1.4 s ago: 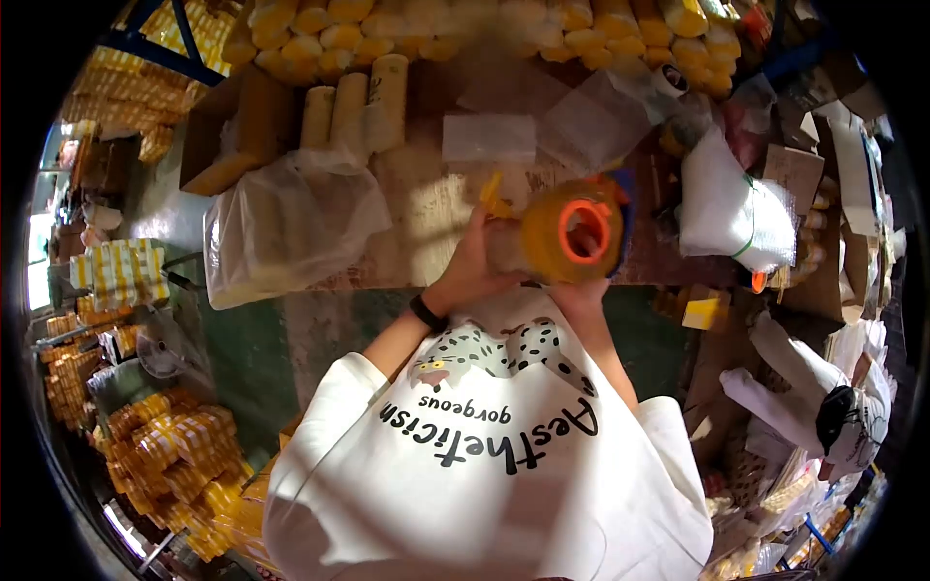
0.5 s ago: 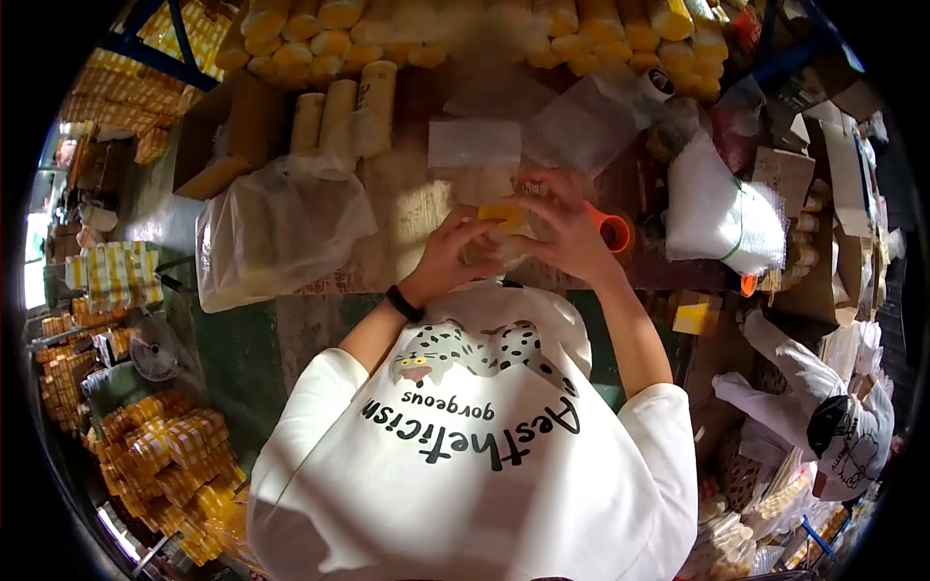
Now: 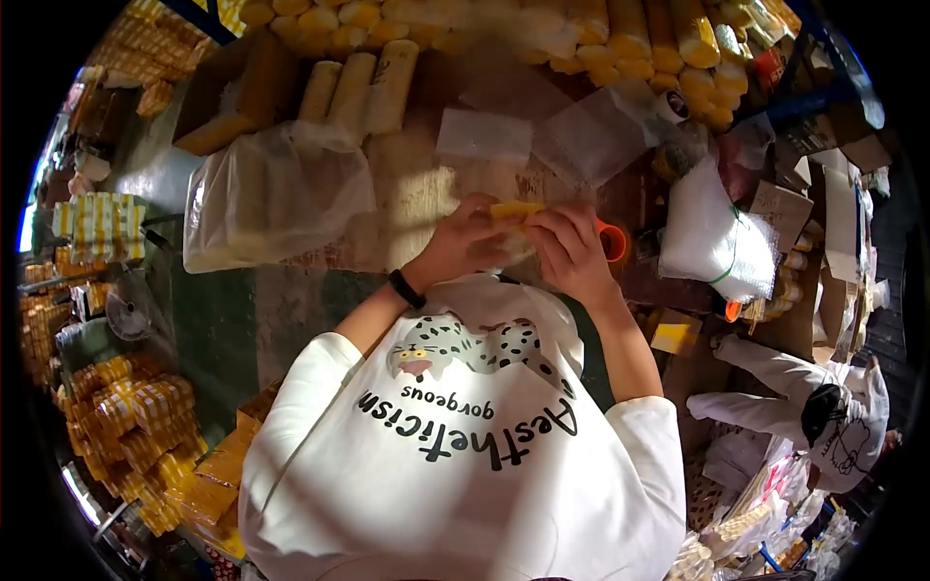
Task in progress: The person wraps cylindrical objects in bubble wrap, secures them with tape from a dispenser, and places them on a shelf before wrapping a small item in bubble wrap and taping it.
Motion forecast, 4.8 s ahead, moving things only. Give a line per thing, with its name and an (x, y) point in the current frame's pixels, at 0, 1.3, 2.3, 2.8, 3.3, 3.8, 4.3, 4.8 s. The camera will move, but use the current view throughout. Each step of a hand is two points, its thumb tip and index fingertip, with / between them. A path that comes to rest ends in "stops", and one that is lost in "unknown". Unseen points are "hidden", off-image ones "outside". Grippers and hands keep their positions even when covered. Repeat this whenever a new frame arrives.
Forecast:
orange and blue tape dispenser: (609, 241) (609, 241) (609, 241) (597, 233) (606, 232) (597, 251) (544, 247) (452, 221)
bubble-wrapped roll with yellow tape: (513, 229) (507, 234) (507, 231) (505, 233) (506, 232) (473, 197) (450, 190) (450, 190)
left hand: (504, 256)/(520, 220) (502, 258)/(499, 240) (472, 257)/(492, 247) (489, 271)/(505, 266) (530, 260)/(562, 229) (464, 153)/(452, 137) (479, 223)/(501, 209) (420, 192)/(427, 193)
right hand: (539, 238)/(536, 229) (515, 231)/(517, 220) (526, 226)/(528, 202) (584, 251)/(603, 234) (591, 251)/(603, 247) (585, 280)/(590, 267) (542, 286)/(549, 248) (471, 247)/(486, 231)

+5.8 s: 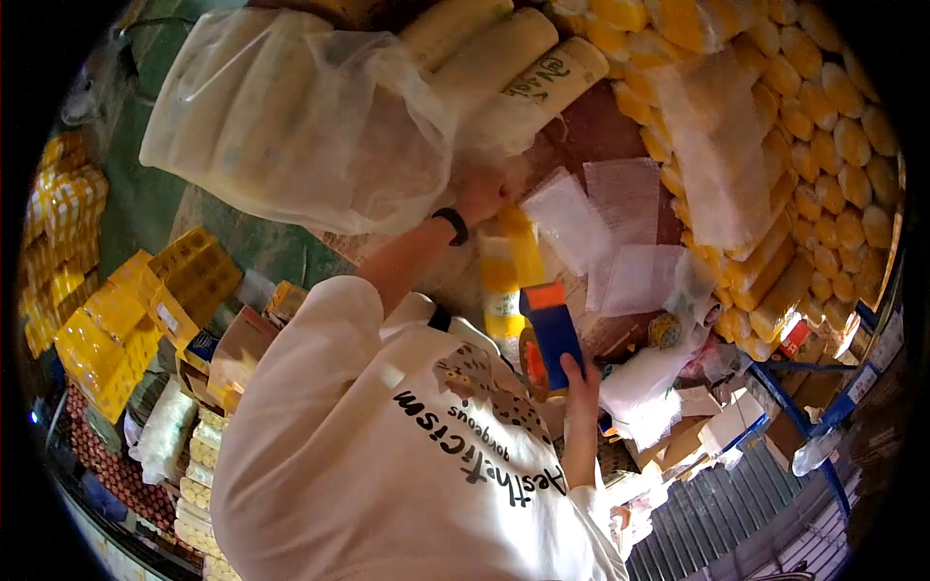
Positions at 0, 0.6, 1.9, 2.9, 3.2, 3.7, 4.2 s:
orange and blue tape dispenser: (549, 340) (533, 347) (523, 412) (516, 402) (523, 398) (554, 440) (540, 429)
bubble-wrapped roll with yellow tape: (506, 283) (507, 285) (517, 324) (510, 298) (515, 294) (540, 399) (523, 399)
left hand: (508, 195)/(504, 193) (512, 231)/(513, 204) (545, 280)/(538, 250) (492, 359)/(533, 350) (489, 351)/(536, 348) (517, 414)/(577, 394) (514, 405)/(540, 396)
right hand: (565, 353)/(563, 351) (541, 362)/(537, 361) (520, 425)/(524, 423) (512, 408)/(518, 401) (521, 395)/(528, 389) (551, 438)/(548, 433) (545, 424)/(550, 407)

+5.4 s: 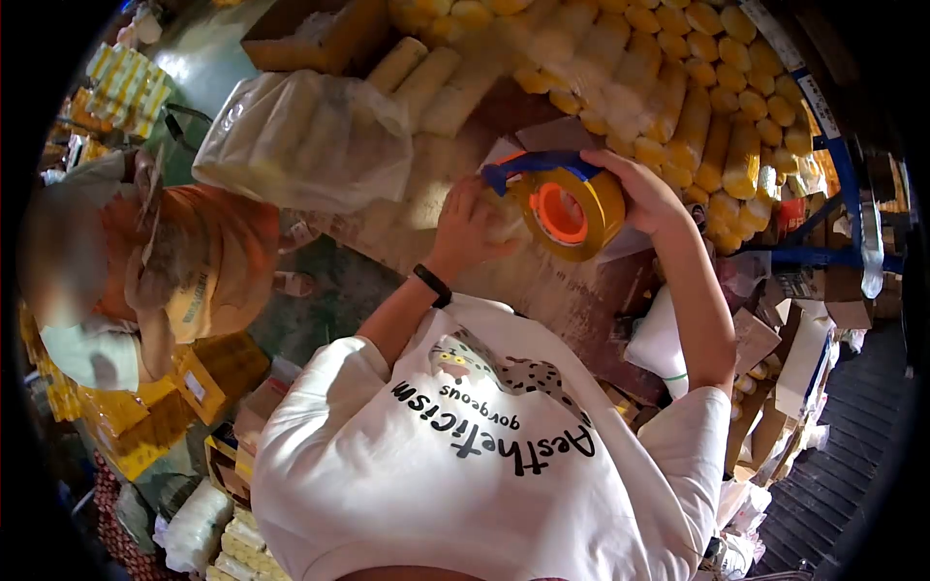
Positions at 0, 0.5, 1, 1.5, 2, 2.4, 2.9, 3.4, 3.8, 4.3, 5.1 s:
orange and blue tape dispenser: (561, 202) (546, 206) (539, 200) (569, 263) (559, 292) (559, 294) (492, 237) (484, 193) (471, 234) (531, 319) (527, 327)
bubble-wrapped roll with yellow tape: (503, 218) (493, 215) (485, 212) (483, 208) (497, 220) (500, 215) (478, 171) (464, 210) (468, 224) (478, 250) (476, 242)
left hand: (508, 229)/(497, 206) (504, 215)/(484, 191) (495, 197)/(480, 172) (489, 205)/(487, 189) (492, 213)/(498, 198) (507, 232)/(506, 193) (504, 170)/(495, 147) (474, 148)/(469, 135) (466, 207)/(466, 204) (464, 206)/(463, 202) (481, 292)/(521, 277)
right hand: (587, 150)/(578, 163) (575, 159)/(561, 171) (573, 153)/(558, 166) (611, 254)/(595, 258) (585, 300)/(578, 297) (576, 310)/(573, 306) (495, 246)/(506, 256) (484, 195)/(506, 204) (467, 231)/(494, 241) (535, 322)/(553, 327) (532, 336)/(544, 333)

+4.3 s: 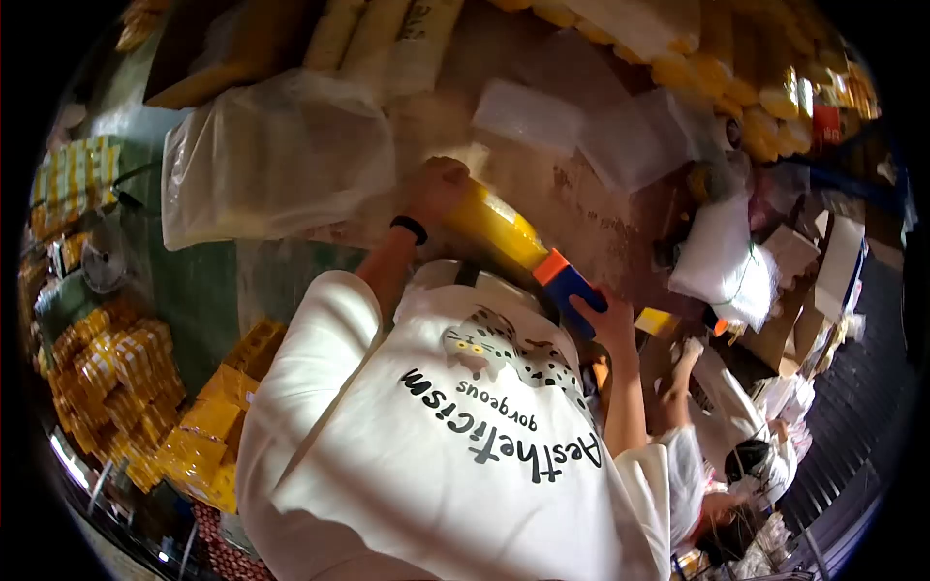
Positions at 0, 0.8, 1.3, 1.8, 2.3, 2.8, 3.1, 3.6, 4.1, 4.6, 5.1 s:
orange and blue tape dispenser: (568, 292) (559, 282) (504, 268) (545, 256) (516, 236) (518, 232) (607, 225) (605, 251) (613, 256) (614, 216) (629, 216)
bubble-wrapped roll with yellow tape: (494, 227) (485, 216) (453, 239) (437, 207) (466, 206) (463, 205) (404, 197) (392, 145) hidden outside outside
clear bubble wrap bag: (636, 139) (636, 139) (636, 139) (636, 139) (636, 139) (636, 139) (636, 139) (636, 139) (636, 139) (636, 139) (654, 121)
left hand: (465, 174)/(462, 168) (507, 262)/(548, 237) (465, 285)/(470, 211) (456, 245)/(425, 174) (496, 235)/(457, 169) (479, 230)/(461, 174) (375, 199)/(359, 162) (379, 161)/(362, 119) outside (490, 69)/(487, 54) (430, 96)/(416, 104)
right hand: (573, 298)/(592, 293) (571, 296)/(582, 286) (526, 292)/(548, 269) (561, 282)/(579, 266) (525, 246)/(555, 246) (531, 238)/(549, 243) (625, 221)/(629, 240) (634, 247)/(634, 261) (643, 252)/(645, 256) (608, 222)/(630, 218) (621, 110)/(644, 97)

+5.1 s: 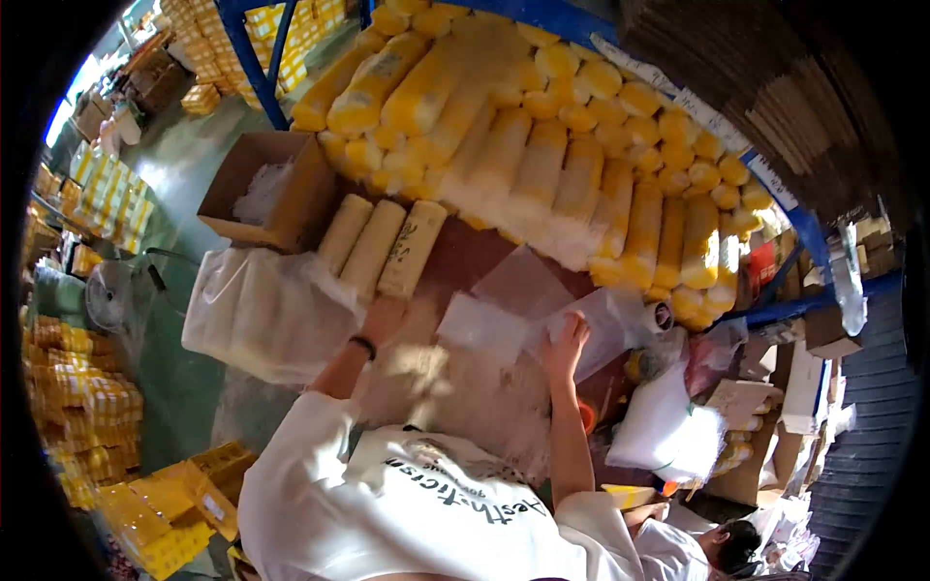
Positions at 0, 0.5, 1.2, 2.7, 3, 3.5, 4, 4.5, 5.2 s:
cream roll with green writing: (411, 250) (413, 247) (504, 395) (507, 440) (501, 432) (534, 454) (528, 473) (495, 449) (512, 450)
clear bubble wrap bag: (584, 328) (535, 256) (492, 390) (474, 404) (466, 407) (474, 413) (505, 404) (520, 379) (517, 342)
left hand: (409, 308)/(398, 311) (415, 286)/(394, 251) (448, 414)/(458, 398) (476, 439)/(473, 434) (473, 444)/(468, 441) (452, 415)/(458, 399) (510, 423)/(525, 389) (493, 403)/(505, 392) (497, 405)/(508, 402)
right hand: (549, 327)/(568, 315) (568, 310)/(575, 319) (535, 423)/(506, 387) (541, 466)/(492, 446) (530, 453)/(490, 439) (570, 482)/(511, 449) (566, 491)/(503, 471) (539, 467)/(530, 441) (569, 429)/(558, 426)

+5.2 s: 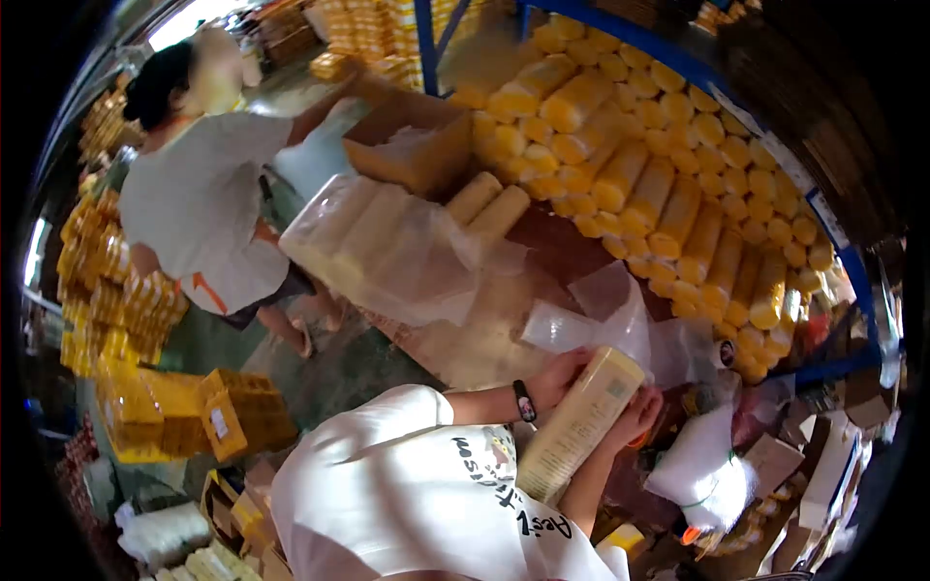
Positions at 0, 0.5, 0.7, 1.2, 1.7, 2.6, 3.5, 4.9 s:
cream roll with green writing: (580, 424) (553, 426) (551, 436) (559, 388) (570, 414) (579, 420) (632, 477) (632, 454)
clear bubble wrap bag: (610, 322) (597, 360) (559, 412) (563, 398) (580, 423) (598, 419) (641, 476) (635, 454)
left hand: (595, 353)/(604, 354) (537, 387)/(538, 386) (529, 414)/(523, 418) (544, 345)/(543, 352) (570, 417)/(571, 408) (560, 440)/(586, 394) (636, 485)/(645, 481) (599, 455)/(603, 449)
right hand: (649, 394)/(640, 391) (594, 435)/(584, 428) (597, 449)/(588, 451) (611, 426)/(603, 431) (612, 442)/(603, 448) (561, 447)/(597, 425) (620, 494)/(625, 481) (649, 476)/(653, 465)

